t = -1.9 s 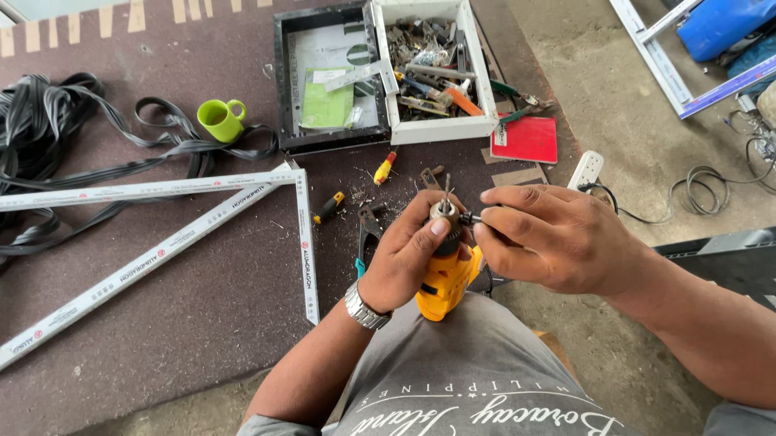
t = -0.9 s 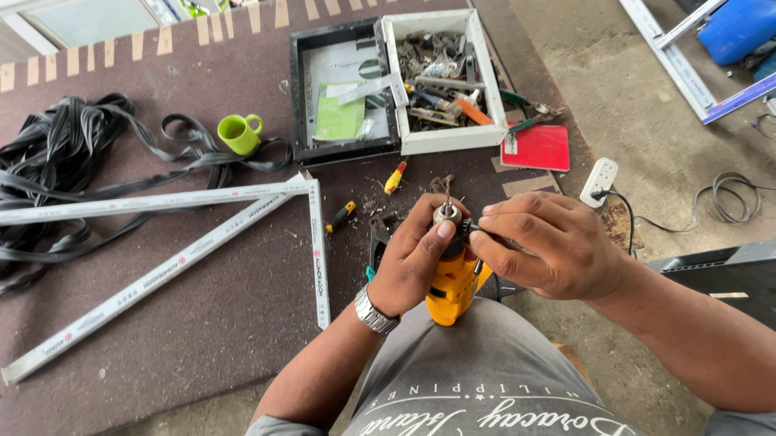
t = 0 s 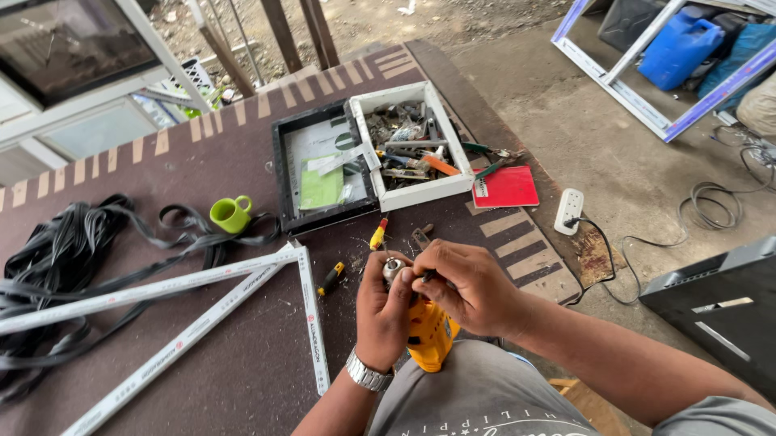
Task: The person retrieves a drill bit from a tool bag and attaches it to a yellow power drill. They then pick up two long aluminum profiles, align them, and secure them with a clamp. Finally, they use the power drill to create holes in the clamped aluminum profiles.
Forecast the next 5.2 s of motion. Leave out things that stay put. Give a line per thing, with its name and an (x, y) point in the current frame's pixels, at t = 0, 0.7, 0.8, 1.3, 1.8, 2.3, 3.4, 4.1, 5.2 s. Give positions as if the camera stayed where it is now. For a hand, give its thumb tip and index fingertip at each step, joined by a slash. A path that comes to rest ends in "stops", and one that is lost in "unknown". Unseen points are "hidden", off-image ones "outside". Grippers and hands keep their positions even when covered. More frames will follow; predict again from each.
yellow power drill: (427, 332) (446, 310) (448, 306) (444, 298) (441, 299) (428, 305) (435, 323) (471, 312) (552, 283)
black chuck key: (424, 275) (434, 238) (436, 231) (442, 227) (442, 225) (421, 228) (439, 258) (484, 243) (543, 232)
left hand: (408, 271)/(410, 266) (404, 243)/(400, 241) (408, 235)/(402, 235) (417, 231)/(406, 232) (419, 232)/(407, 226) (415, 225)/(402, 227) (439, 264)/(419, 260) (451, 264)/(442, 265) (509, 252)/(502, 241)
right hand: (414, 285)/(418, 276) (453, 238)/(428, 238) (451, 228)/(425, 232) (465, 226)/(438, 238) (469, 219)/(414, 212) (435, 205)/(408, 227) (442, 241)/(425, 252) (480, 244)/(468, 251) (557, 247)/(534, 220)

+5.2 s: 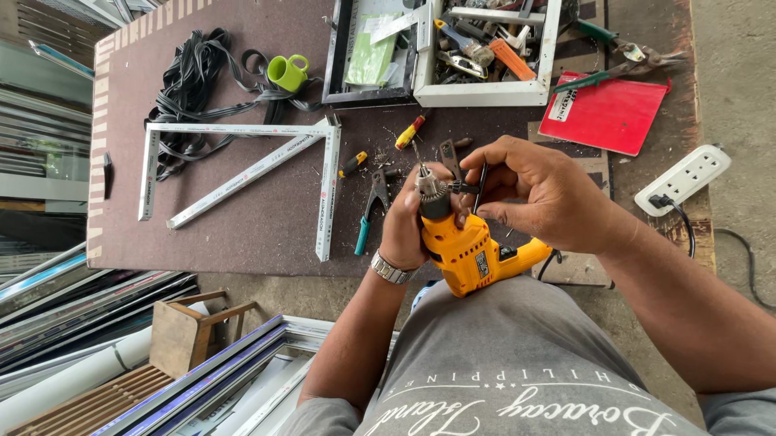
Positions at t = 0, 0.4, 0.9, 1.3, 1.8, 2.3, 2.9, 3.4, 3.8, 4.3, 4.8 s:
yellow power drill: (463, 252) (469, 255) (465, 259) (467, 261) (464, 263) (462, 276) (458, 285) (458, 291) (458, 285) (463, 272) (464, 260)
black chuck key: (473, 189) (479, 197) (478, 209) (482, 213) (486, 227) (477, 237) (475, 233) (468, 236) (456, 237) (471, 213) (488, 188)
left hand: (407, 205)/(443, 177) (434, 204)/(461, 186) (448, 204)/(464, 190) (454, 207)/(472, 195) (460, 212)/(478, 200) (474, 216)/(480, 211) (462, 212)/(480, 215) (455, 209)/(476, 218) (448, 201)/(471, 209) (467, 232)/(480, 213) (446, 215)/(470, 199)
right hand: (482, 213)/(468, 168) (488, 215)/(470, 186) (494, 223)/(476, 192) (492, 226)/(488, 209) (499, 218)/(482, 205) (484, 253)/(475, 244) (481, 266)/(485, 257) (463, 269)/(473, 258) (450, 251)/(467, 243) (467, 263)/(470, 253) (500, 227)/(497, 211)

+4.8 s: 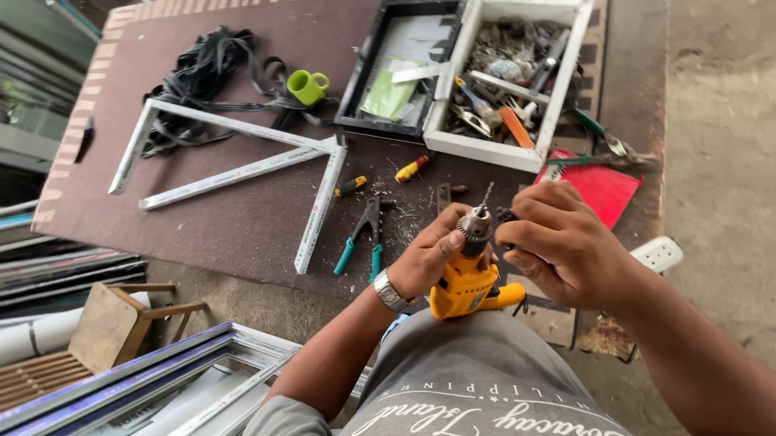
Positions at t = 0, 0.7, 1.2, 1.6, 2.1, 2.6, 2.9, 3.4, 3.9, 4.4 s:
yellow power drill: (464, 283) (468, 277) (465, 281) (464, 285) (463, 293) (464, 301) (468, 298) (466, 278) (446, 262) (447, 245)
black chuck key: (504, 217) (495, 234) (495, 238) (495, 245) (497, 256) (491, 275) (490, 271) (485, 226) (532, 281) (540, 285)
left hand: (458, 236)/(479, 228) (446, 230)/(483, 228) (455, 237)/(489, 227) (464, 244)/(490, 243) (475, 255)/(491, 250) (476, 259)/(488, 253) (469, 247)/(487, 242) (452, 219)/(476, 213) (401, 202)/(432, 217) (383, 175)/(420, 189)
right hand: (509, 255)/(509, 240) (504, 277)/(495, 259) (519, 272)/(504, 261) (516, 276)/(510, 268) (508, 287)/(502, 277) (486, 294)/(491, 258) (479, 280)/(494, 245) (487, 248)/(478, 230) (541, 278)/(533, 275) (530, 295)/(543, 282)

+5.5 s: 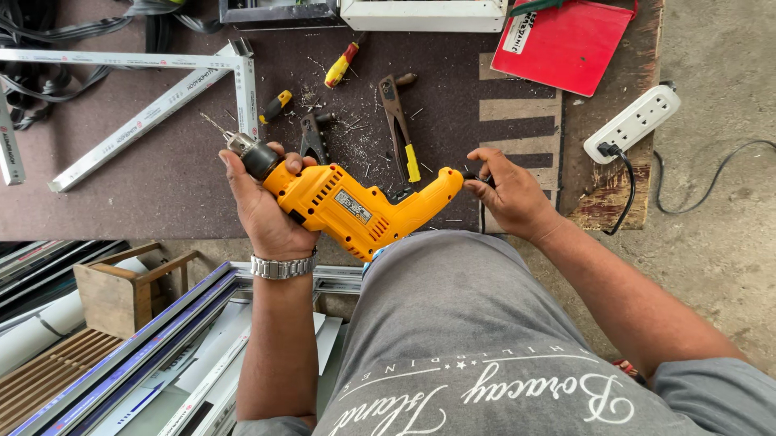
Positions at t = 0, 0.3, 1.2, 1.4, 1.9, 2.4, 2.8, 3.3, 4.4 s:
yellow power drill: (342, 206) (340, 199) (342, 194) (339, 194) (349, 195) (353, 193) (355, 194) (352, 195) (460, 164)
black chuck key: (483, 178) (490, 168) (497, 162) (511, 153) (517, 150) (505, 153) (494, 164) (480, 161) hidden
U-shaped white aluminum frame: (115, 58) (115, 58) (115, 58) (115, 58) (115, 58) (115, 58) (115, 58) (115, 58) (228, 48)
left hand: (216, 157)/(274, 150) (212, 154)/(269, 145) (208, 156)/(269, 144) (209, 159)/(268, 148) (213, 155)/(273, 146) (225, 159)/(281, 150) (226, 156)/(281, 148) (252, 152)/(299, 153) (273, 183)/(258, 164)
right hand: (465, 188)/(473, 158) (492, 153)/(480, 155) (484, 183)/(480, 138) (500, 175)/(494, 122) (510, 155)/(494, 139) (511, 146)/(492, 147) (481, 178)/(478, 150) (497, 172)/(507, 106) (493, 202)/(521, 142)

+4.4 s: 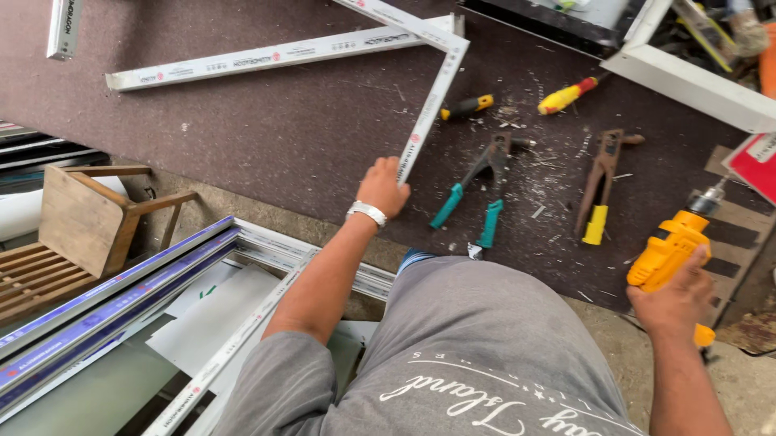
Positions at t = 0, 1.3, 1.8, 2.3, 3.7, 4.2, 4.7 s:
yellow power drill: (669, 254) (591, 223) stops
U-shaped white aluminum frame: (370, 6) (455, 36) (522, 46) outside (277, 101) (288, 154) (291, 150)
straight white aluminum profile: (279, 55) (279, 55) (279, 55) (302, 114) (283, 133) hidden hidden
teal-handled hand riveter: (480, 188) (489, 186) (500, 161) (513, 130) stops
black and yellow stubby screwdriver: (467, 108) (467, 108) (467, 108) (467, 108) (410, 222) (369, 115) (360, 100)
left hand: (407, 184)/(396, 157) (493, 190)/(483, 177) (452, 110)/(456, 99) (367, 122)/(374, 99) (409, 218)/(419, 207) (377, 131)/(372, 106) (480, 188)/(482, 163)
right hand: (632, 284)/(708, 246) (416, 161)/(424, 121) (430, 156)/(441, 138) (448, 138)/(461, 129) (476, 160)/(479, 118) (481, 181)/(486, 164) (471, 182)/(482, 162)

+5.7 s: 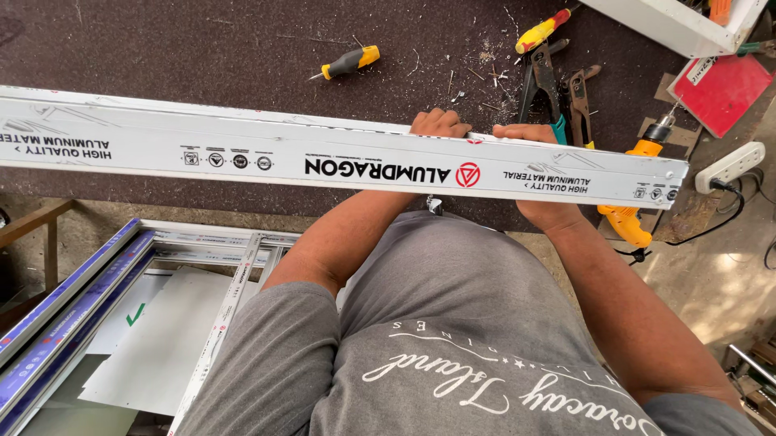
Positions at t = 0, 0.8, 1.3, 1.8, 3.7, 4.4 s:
U-shaped white aluminum frame: (273, 151) (265, 193) (267, 187) (269, 170) outside outside
straight white aluminum profile: (206, 114) (219, 123) (221, 122) (228, 129) hidden outside
left hand: (477, 160)/(466, 130) (461, 160)/(459, 136) (459, 160)/(463, 133) (465, 169)/(464, 138) (61, 115)/(15, 119) outside
right hand: (498, 161)/(507, 137) (487, 169)/(504, 145) (493, 178)/(507, 147) (516, 159)/(503, 143) (414, 176)/(409, 117) outside

